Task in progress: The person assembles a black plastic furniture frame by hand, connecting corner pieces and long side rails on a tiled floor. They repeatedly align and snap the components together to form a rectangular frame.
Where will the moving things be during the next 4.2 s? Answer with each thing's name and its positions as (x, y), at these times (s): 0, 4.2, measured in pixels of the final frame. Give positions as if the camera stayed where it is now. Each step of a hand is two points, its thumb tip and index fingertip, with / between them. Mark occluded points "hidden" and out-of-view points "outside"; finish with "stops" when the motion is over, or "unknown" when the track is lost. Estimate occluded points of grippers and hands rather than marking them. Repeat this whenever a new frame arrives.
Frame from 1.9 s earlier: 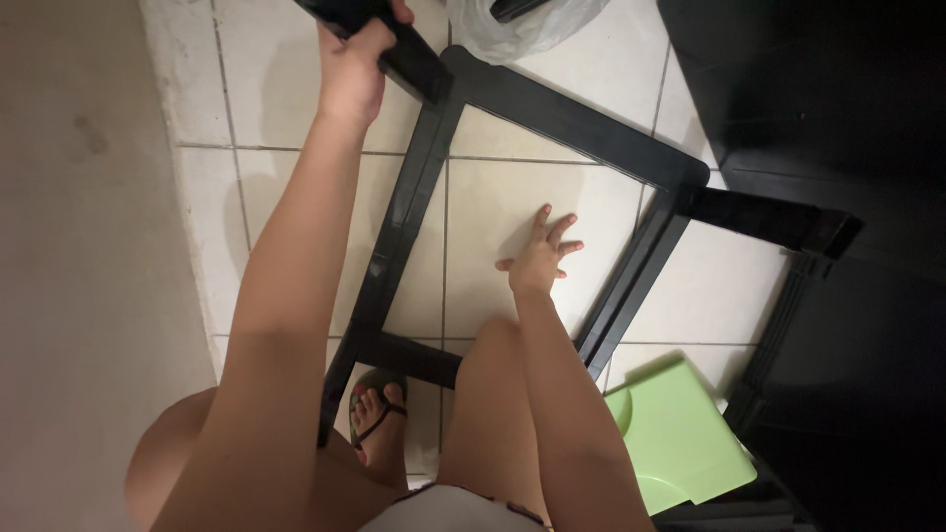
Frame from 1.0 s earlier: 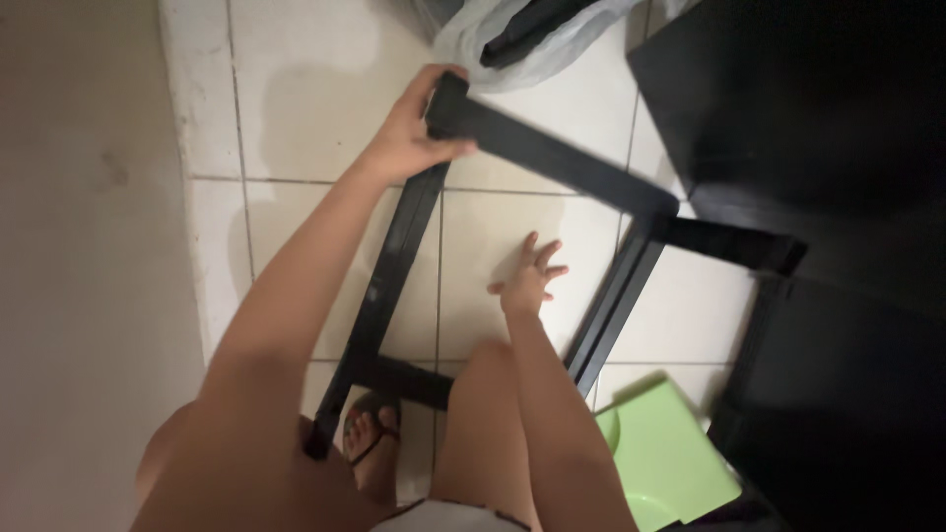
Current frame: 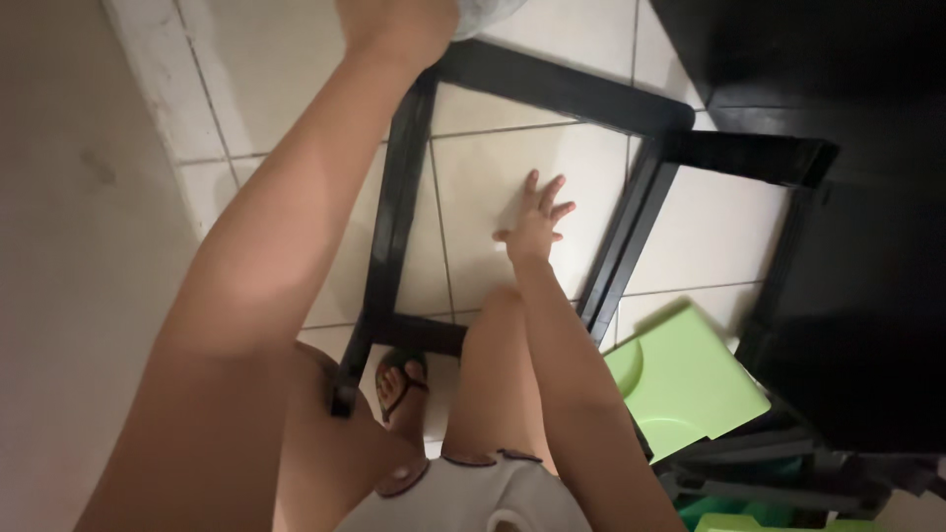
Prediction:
left hand: outside/(424, 6) (392, 1)/outside
right hand: (496, 243)/(534, 176) (468, 124)/(458, 63)

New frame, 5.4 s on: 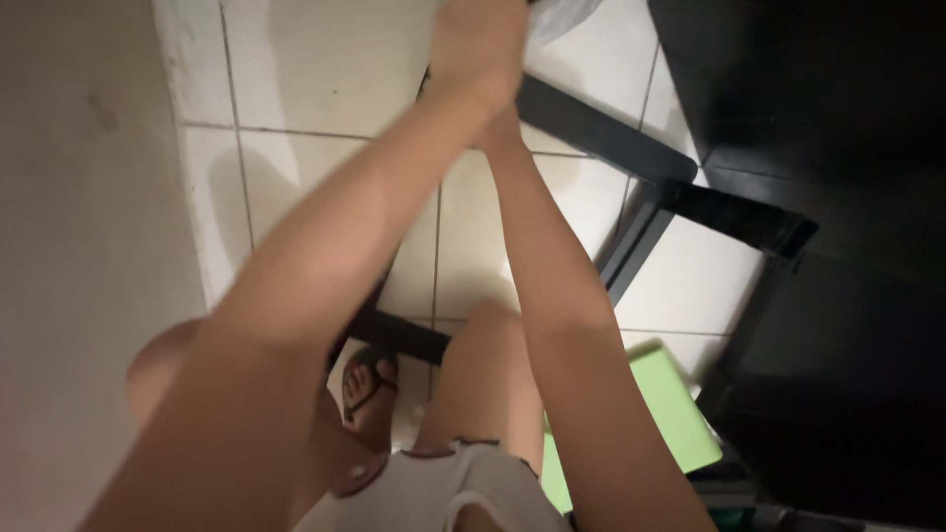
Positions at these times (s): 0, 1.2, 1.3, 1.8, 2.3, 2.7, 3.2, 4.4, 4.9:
black plastic rectangular frame: (579, 126) (643, 141) (637, 139) (649, 161) (652, 128) (638, 117) (624, 117) (624, 123) (647, 131)
short black plastic post: hidden (454, 69) (488, 92) (489, 134) (458, 84) (436, 49) hidden hidden hidden
left hand: (504, 30)/(505, 27) (457, 26)/(453, 18) (486, 51)/(481, 30) (505, 45)/(503, 30) (506, 75)/(501, 70) (438, 9)/(430, 4) unknown
right hand: (435, 100)/(456, 49) (469, 141)/(509, 52) (465, 139)/(503, 54) (452, 142)/(488, 83) (470, 87)/(487, 48) (477, 127)/(502, 38) (477, 132)/(500, 47) (479, 122)/(497, 63) (467, 123)/(493, 80)

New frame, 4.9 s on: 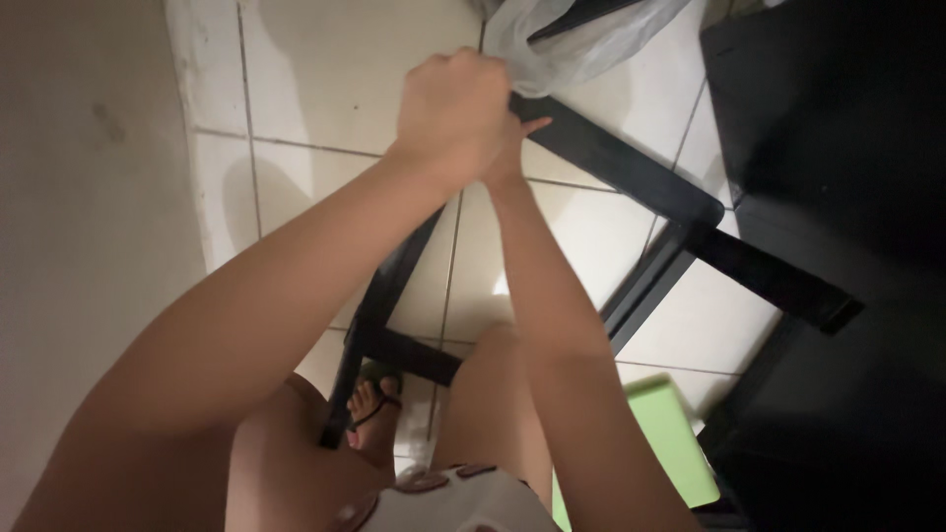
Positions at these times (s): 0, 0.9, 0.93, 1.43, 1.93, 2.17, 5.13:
black plastic rectangular frame: (606, 158) (609, 157) (609, 159) (595, 144) (595, 144) (595, 144) (558, 173)
short black plastic post: hidden hidden hidden (348, 76) (374, 49) (329, 95) (329, 95)
short black plastic post: hidden hidden hidden hidden (613, 26) (643, 53) hidden
left hand: (504, 116)/(483, 104) (495, 100)/(478, 94) (492, 100)/(477, 94) (315, 82)/(308, 76) (329, 99)/(323, 84) (329, 60)/(321, 47) unknown
right hand: (443, 132)/(473, 93) (451, 116)/(478, 82) (451, 119)/(477, 87) (489, 127)/(506, 100) outside (625, 96)/(679, 79) (464, 148)/(480, 87)

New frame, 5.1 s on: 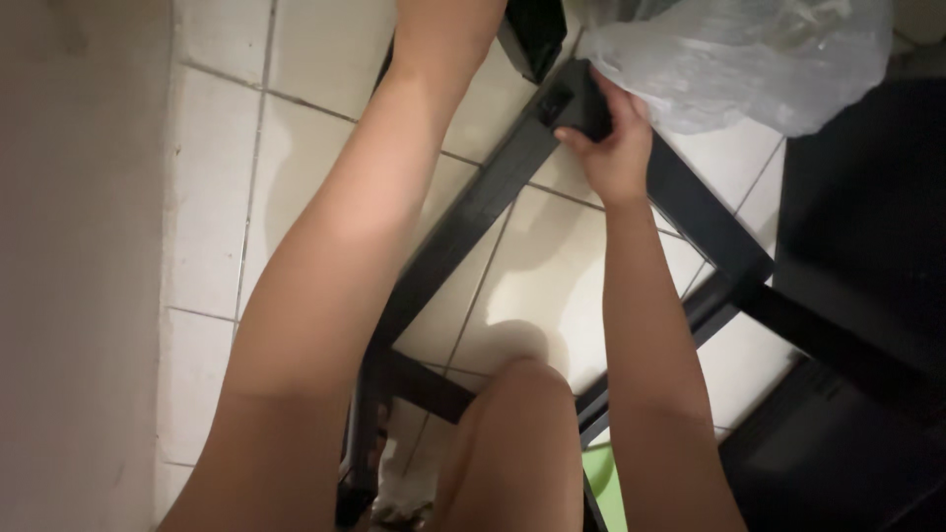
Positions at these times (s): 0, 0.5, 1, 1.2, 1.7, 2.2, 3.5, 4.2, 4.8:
black plastic rectangular frame: (683, 195) (684, 198) (714, 196) (720, 196) (727, 197) (705, 199) (731, 194) (706, 199) (731, 155)
short black plastic post: hidden hidden (676, 53) (740, 114) (694, 110) (699, 73) (627, 100) (604, 73) (622, 80)
right hand: (557, 137)/(597, 70) (564, 141)/(603, 76) (578, 118)/(604, 84) (630, 114)/(620, 75) (651, 116)/(600, 70) (536, 123)/(558, 91) (551, 118)/(603, 56) (550, 107)/(570, 59) (572, 99)/outside

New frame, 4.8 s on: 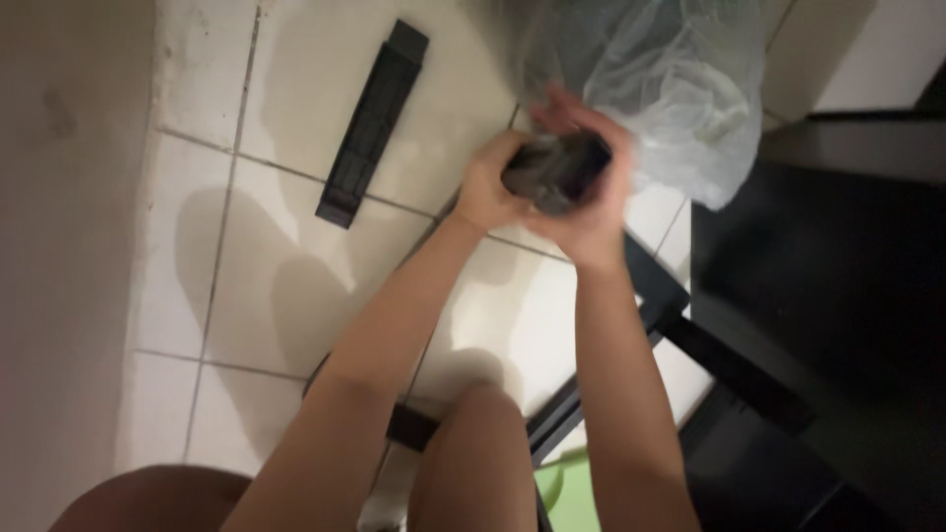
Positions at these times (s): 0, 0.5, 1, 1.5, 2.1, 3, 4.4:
black plastic rectangular frame: (639, 263) (639, 263) (639, 263) (623, 235) (630, 231) (638, 261) (615, 257)
short black plastic post: (553, 170) (557, 201) (541, 201) (496, 121) (519, 134) (551, 183) hidden
left hand: (542, 179)/(538, 143) (548, 176)/(545, 147) (540, 181)/(539, 150) (520, 193)/(520, 130) (530, 141)/(510, 96) (560, 214)/(563, 159) unknown
right hand: (509, 188)/(577, 115) (522, 219)/(565, 176) (518, 202)/(557, 153) (478, 210)/(516, 146) (464, 213)/(508, 142) (502, 257)/(555, 212) (475, 256)/(541, 200)

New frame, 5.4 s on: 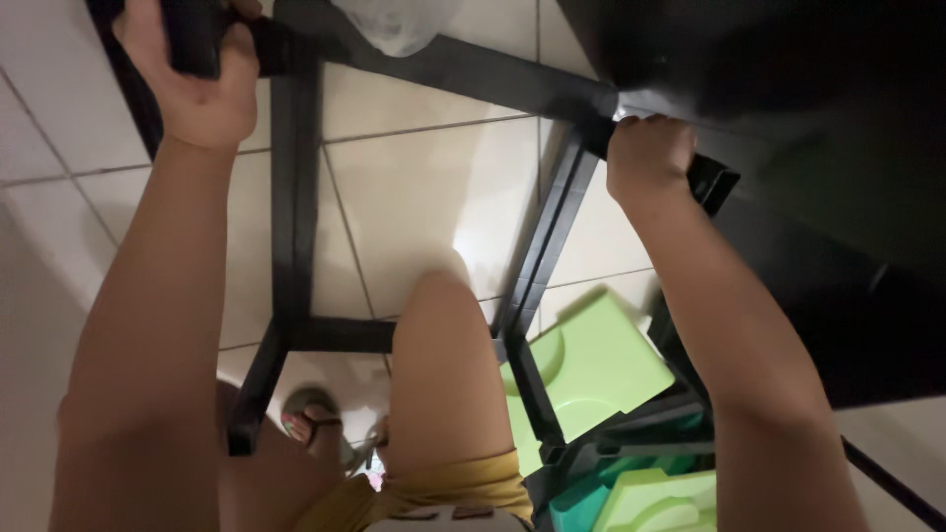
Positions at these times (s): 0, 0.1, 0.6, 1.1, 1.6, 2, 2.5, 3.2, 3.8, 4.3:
black plastic rectangular frame: (466, 69) (469, 66) (509, 83) (510, 26) (510, 26) (510, 26) (510, 26) outside outside (497, 0)
short black plastic post: (214, 37) (205, 38) (192, 86) (284, 26) outside outside (373, 34) outside outside outside
left hand: (223, 34)/outside (234, 23)/outside (301, 63)/(267, 23) outside/(355, 6) (396, 2)/(403, 17) outside/(389, 2) outside/(413, 3) (266, 39)/outside outside outside
right hand: (629, 166)/(643, 136) (623, 171)/(641, 133) (361, 126)/(383, 81) outside outside/(339, 33) outside/(345, 8) outside outside (358, 12)/outside (364, 16)/(360, 8)

